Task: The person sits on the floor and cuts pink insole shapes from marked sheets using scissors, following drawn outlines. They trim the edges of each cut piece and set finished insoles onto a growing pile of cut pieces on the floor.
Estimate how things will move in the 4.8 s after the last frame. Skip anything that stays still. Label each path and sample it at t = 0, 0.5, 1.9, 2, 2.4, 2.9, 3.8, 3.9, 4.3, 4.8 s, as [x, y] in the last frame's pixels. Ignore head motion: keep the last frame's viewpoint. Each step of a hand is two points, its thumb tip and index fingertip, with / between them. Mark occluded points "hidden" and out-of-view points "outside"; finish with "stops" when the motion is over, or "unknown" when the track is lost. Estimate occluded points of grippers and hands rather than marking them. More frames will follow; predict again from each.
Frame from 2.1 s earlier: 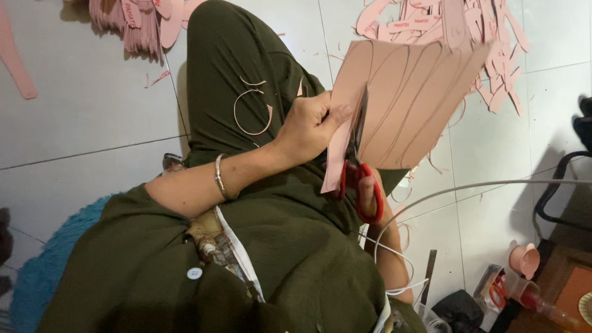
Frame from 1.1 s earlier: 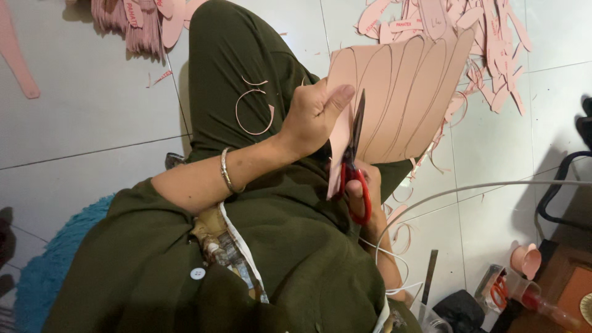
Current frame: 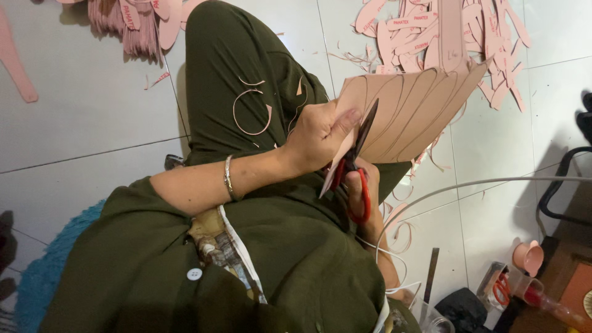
red-handled scissors: [352, 157] [355, 158] [369, 132] [372, 129] [367, 137] [363, 145] [372, 144] [372, 144] [376, 147] [383, 147]
pink sheet with drawn outlines: [405, 111] [405, 115] [409, 115] [351, 100] stops
pink insole piece: [345, 132] [344, 135] [350, 143] [349, 143] [345, 119] [347, 138] [353, 150] [353, 150] [353, 150] [354, 158]
left hand: [357, 112]/[351, 120] [356, 117]/[350, 124] [358, 131]/[352, 136] [357, 129]/[353, 131] [351, 98]/[353, 100] [361, 122]/[354, 122] [364, 138]/[346, 139] [365, 137]/[346, 138] [364, 138]/[347, 141] [365, 147]/[355, 148]
right hand: [354, 176]/[336, 173] [353, 174]/[341, 177] [367, 146]/[355, 157] [372, 139]/[358, 152] [359, 156]/[349, 133] [360, 166]/[345, 150] [371, 168]/[353, 140] [371, 167]/[352, 143] [375, 166]/[354, 155] [390, 169]/[357, 150]

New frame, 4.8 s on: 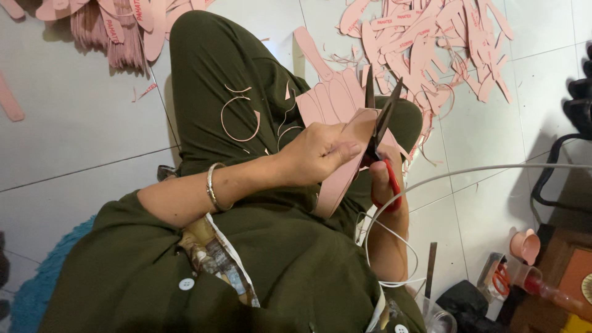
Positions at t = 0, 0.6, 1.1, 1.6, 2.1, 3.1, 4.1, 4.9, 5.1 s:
red-handled scissors: [374, 146] [413, 123] [397, 110] [363, 124] [345, 140] [344, 149] [352, 148] stops
pink insole piece: [346, 159] [338, 120] [340, 76] [284, 55] [288, 62] [309, 65] [326, 114] [334, 137] [334, 140]
left hand: [356, 147]/[346, 149] [356, 115]/[344, 112] [348, 91]/[345, 66] [338, 101]/[345, 103] [340, 117]/[342, 115] [334, 130]/[335, 126] [330, 110]/[334, 108] [334, 120]/[333, 134] [337, 125]/[327, 139]
right hand: [382, 167]/[349, 150] [394, 139]/[384, 142] [370, 117]/[373, 112] [350, 134]/[340, 135] [341, 158]/[321, 139] [327, 160]/[322, 173] [345, 172]/[333, 154] [330, 163]/[324, 161] [331, 162]/[328, 166]

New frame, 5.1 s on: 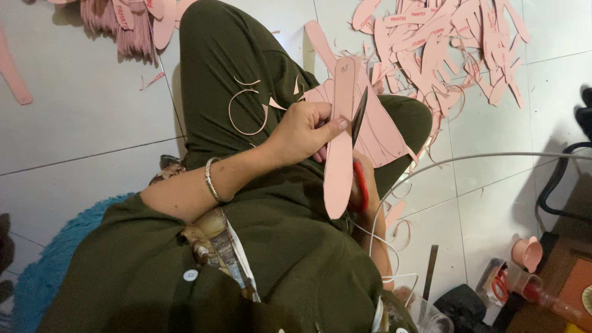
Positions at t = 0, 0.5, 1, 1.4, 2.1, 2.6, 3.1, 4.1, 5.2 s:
red-handled scissors: [355, 143] [355, 144] [350, 139] [353, 137] [357, 135] [352, 132] [354, 131] [368, 136] [428, 103]
pink insole piece: [340, 137] [340, 147] [336, 144] [339, 149] [340, 155] [336, 155] [336, 159] [338, 162] [361, 69]
left hand: [344, 123]/[333, 136] [343, 130]/[340, 141] [343, 108]/[342, 111] [345, 111]/[342, 120] [345, 122]/[344, 128] [349, 98]/[341, 110] [351, 101]/[355, 107] [359, 112]/[353, 119] [307, 30]/[344, 51]
right hand: [335, 160]/[332, 164] [331, 161]/[329, 164] [327, 161]/[325, 161] [329, 156]/[326, 160] [338, 149]/[332, 155] [333, 145]/[328, 149] [333, 146]/[331, 151] [355, 149]/[353, 156] [398, 110]/[397, 117]

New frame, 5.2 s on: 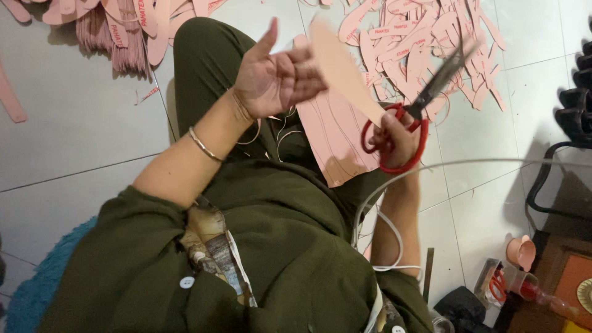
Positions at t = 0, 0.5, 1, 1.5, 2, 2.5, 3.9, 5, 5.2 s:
red-handled scissors: [415, 109] [355, 138] [336, 143] [332, 147] [334, 153] [332, 159] [334, 159] [340, 152] [334, 152]
pink insole piece: [350, 79] [322, 58] [324, 45] [333, 51] [311, 52] [314, 65] [323, 72] [328, 84] [316, 86]
left hand: [297, 44]/[333, 63] [331, 109]/[334, 94] [326, 116]/[331, 90] [325, 123]/[333, 95] [330, 121]/[326, 96] [331, 126]/[328, 104] [325, 121]/[319, 116] [325, 122]/[318, 122] [323, 114]/[324, 107]
right hand: [387, 117]/[386, 123] [344, 147]/[334, 139] [321, 148]/[316, 139] [317, 153]/[311, 143] [323, 165]/[316, 151] [325, 170]/[313, 162] [321, 168]/[318, 175] [323, 169]/[317, 174] [316, 169]/[315, 173]

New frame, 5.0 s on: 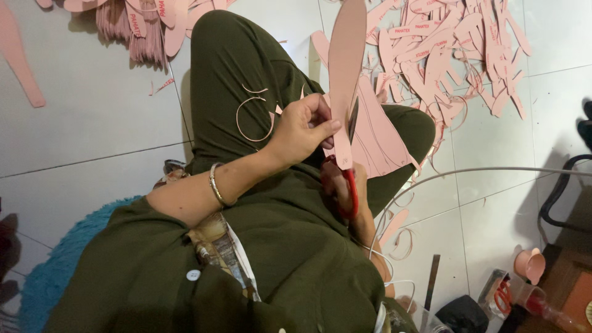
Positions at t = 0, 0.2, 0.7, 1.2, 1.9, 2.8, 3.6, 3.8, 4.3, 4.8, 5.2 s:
pink insole piece: [343, 83] [331, 84] [335, 97] [335, 108] [342, 133] [338, 144] [336, 154] [336, 154] [333, 158] stops
left hand: [338, 122]/[330, 121] [337, 114]/[338, 106] [340, 123]/[343, 116] [339, 121]/[341, 112] [345, 133]/[347, 125] [346, 133]/[347, 126] [346, 142]/[346, 135] [345, 143]/[343, 136] [344, 147]/[343, 140] [340, 150]/[341, 144] [339, 153]/[343, 146]
right hand: [332, 169]/[326, 174] [326, 168]/[324, 172] [325, 168]/[324, 173] [326, 165]/[323, 173] [333, 156]/[325, 158] [329, 165]/[325, 171] [330, 162]/[324, 169] [332, 162]/[327, 168] [331, 165]/[325, 169] [332, 164]/[325, 163] [335, 160]/[325, 161]

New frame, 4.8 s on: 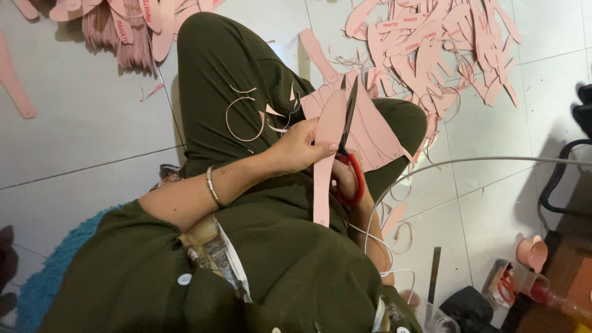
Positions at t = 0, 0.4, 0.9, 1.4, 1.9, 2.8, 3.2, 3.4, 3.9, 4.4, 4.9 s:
red-handled scissors: [342, 148] [345, 144] [345, 141] [390, 107] [406, 113] [333, 129] [331, 129] [332, 128] [337, 132] [341, 129] [379, 122]
pink insole piece: [325, 157] [324, 158] [322, 157] [320, 157] [315, 78] [261, 86] [261, 95] [262, 101] [258, 89] [262, 71] outside
left hand: [334, 147]/[335, 140] [334, 149]/[337, 143] [331, 152]/[335, 146] [334, 153]/[341, 136] [338, 113]/[351, 104] [323, 97]/[326, 96] [323, 98]/[327, 102] [324, 100]/[328, 103] [321, 98]/[325, 98] [325, 105]/[327, 102] [247, 28]/[248, 26]
right hand: [327, 161]/[320, 161] [330, 156]/[320, 159] [333, 152]/[326, 156] [368, 120]/[366, 116] [371, 117]/[369, 120] [320, 142]/[313, 134] [320, 142]/[312, 135] [322, 139]/[313, 136] [326, 142]/[323, 154] [331, 142]/[333, 151] [371, 128]/[357, 133]

